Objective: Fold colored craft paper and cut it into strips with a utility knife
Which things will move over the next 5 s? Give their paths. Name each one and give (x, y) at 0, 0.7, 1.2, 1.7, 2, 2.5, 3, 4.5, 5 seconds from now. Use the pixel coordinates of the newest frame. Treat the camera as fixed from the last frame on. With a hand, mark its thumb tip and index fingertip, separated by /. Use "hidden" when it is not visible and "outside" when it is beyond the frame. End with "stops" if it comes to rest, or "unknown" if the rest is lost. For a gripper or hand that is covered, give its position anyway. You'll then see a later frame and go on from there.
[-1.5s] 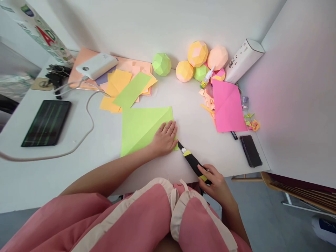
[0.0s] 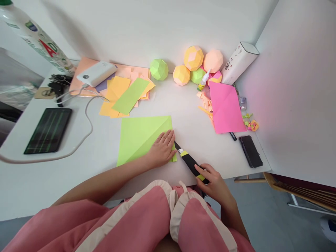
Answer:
black and yellow utility knife: (191, 162) (191, 163) (189, 159) (189, 156) (188, 153) (187, 148) (186, 149) (180, 132) (184, 129)
left hand: (175, 148)/(175, 135) (175, 142)/(172, 130) (175, 143)/(173, 127) (175, 143)/(171, 125) unknown
right hand: (200, 175)/(193, 164) (200, 178)/(193, 166) (199, 172)/(193, 162) (197, 169)/(191, 159) (196, 165)/(190, 155) (194, 159)/(188, 150) (194, 160)/(188, 150) (186, 145)/(182, 136) (190, 143)/(187, 133)

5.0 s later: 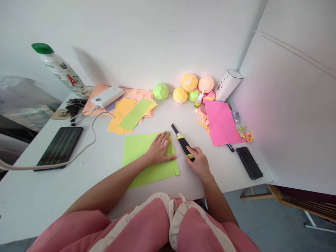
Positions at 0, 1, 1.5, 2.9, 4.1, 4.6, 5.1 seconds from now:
lime green paper sheet: (150, 157) (150, 157) (151, 156) (168, 158) (166, 148) stops
black and yellow utility knife: (183, 143) (209, 138) stops
thin lime green paper strip: (175, 158) (179, 159) (211, 141) (219, 135) stops
left hand: (176, 157)/(170, 143) (180, 155)/(175, 155) (175, 164)/(171, 149) (162, 184)/(170, 171) (147, 156)/(148, 155) (166, 169)/(169, 157) (169, 176)/(168, 157)
right hand: (189, 155)/(186, 146) (185, 163)/(181, 154) (215, 150)/(217, 144) (179, 180)/(175, 173) (173, 153)/(170, 149) (173, 151)/(166, 148) (166, 151)/(158, 149)

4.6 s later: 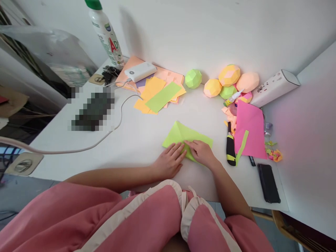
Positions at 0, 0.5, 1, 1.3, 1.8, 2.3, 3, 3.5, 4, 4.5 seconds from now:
left hand: (181, 163)/(186, 152) (182, 170)/(185, 152) (182, 170)/(183, 154) (182, 170)/(183, 154) (182, 170)/(183, 154) (182, 169)/(183, 155) (182, 169)/(183, 155) (181, 168)/(180, 153) (165, 147)/(165, 151) (161, 146)/(169, 136)
right hand: (191, 147)/(184, 141) (185, 144)/(177, 140) (183, 145)/(175, 141) (184, 145)/(175, 141) (185, 146)/(175, 140) (184, 147)/(173, 140) (183, 147)/(172, 139) (183, 145)/(172, 139) stops

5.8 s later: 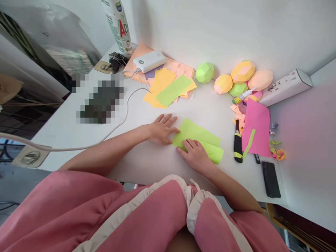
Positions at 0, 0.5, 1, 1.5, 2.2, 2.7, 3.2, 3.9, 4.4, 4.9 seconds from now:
lime green paper sheet: (197, 141) (197, 149) (196, 154) (195, 154) (194, 153) (194, 153) (193, 154) (193, 155) (195, 155) (196, 154)
left hand: (171, 142)/(178, 131) (175, 159)/(174, 152) (185, 153)/(179, 154) (187, 162)/(198, 162) (190, 163)/(198, 161) (190, 163)/(198, 160) (191, 169)/(199, 159) (191, 169)/(198, 159) (191, 166)/(196, 159) (183, 166)/(196, 157)
right hand: (183, 150)/(178, 148) (220, 159)/(226, 152) (218, 168)/(215, 161) (217, 169)/(212, 165) (218, 169)/(214, 162) (217, 169)/(215, 163) (216, 169)/(213, 163) (206, 170)/(215, 162) (204, 175)/(198, 172) (191, 172)/(183, 169)

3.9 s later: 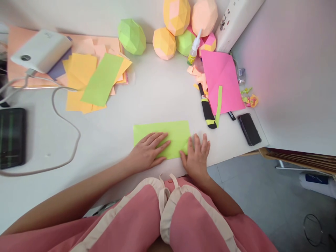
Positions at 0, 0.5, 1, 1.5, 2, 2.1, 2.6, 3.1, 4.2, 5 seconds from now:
lime green paper sheet: (162, 141) (163, 141) (165, 139) (164, 139) (163, 140) (163, 139) (161, 139) (161, 137) (160, 130) (159, 130)
left hand: (165, 156)/(170, 143) (163, 154)/(168, 144) (156, 157)/(167, 143) (153, 157)/(166, 142) (153, 158)/(160, 145) (151, 158)/(157, 146) (139, 158)/(152, 142) (138, 160)/(152, 142) (137, 136)/(134, 118) (140, 138)/(128, 111)
right hand: (182, 150)/(189, 138) (180, 157)/(174, 156) (167, 159)/(159, 159) (186, 156)/(176, 156) (195, 158)/(189, 158) (184, 160)/(176, 160) (156, 160)/(147, 160) (170, 155)/(161, 158) (175, 129)/(176, 114) (174, 124)/(178, 118)

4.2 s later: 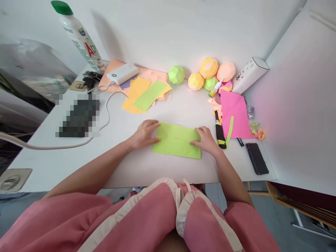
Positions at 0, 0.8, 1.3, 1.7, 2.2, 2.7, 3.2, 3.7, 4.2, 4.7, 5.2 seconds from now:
lime green paper sheet: (178, 140) (178, 139) (182, 150) (185, 154) (181, 147) (182, 146) (183, 146) (181, 147) (181, 148) (181, 147) (179, 146)
left hand: (160, 140)/(162, 126) (161, 142)/(159, 120) (162, 146)/(170, 144) (165, 154)/(165, 158) (167, 149)/(158, 155) (182, 163)/(183, 148) (183, 168)/(182, 149) (181, 162)/(180, 149) (182, 164)/(181, 151) (182, 166)/(180, 150) (168, 140)/(168, 148)
right hand: (190, 142)/(193, 130) (190, 138)/(194, 133) (206, 161)/(202, 166) (199, 171)/(198, 169) (191, 145)/(193, 149) (191, 142)/(190, 144) (193, 142)/(183, 141) (192, 142)/(181, 141) stops

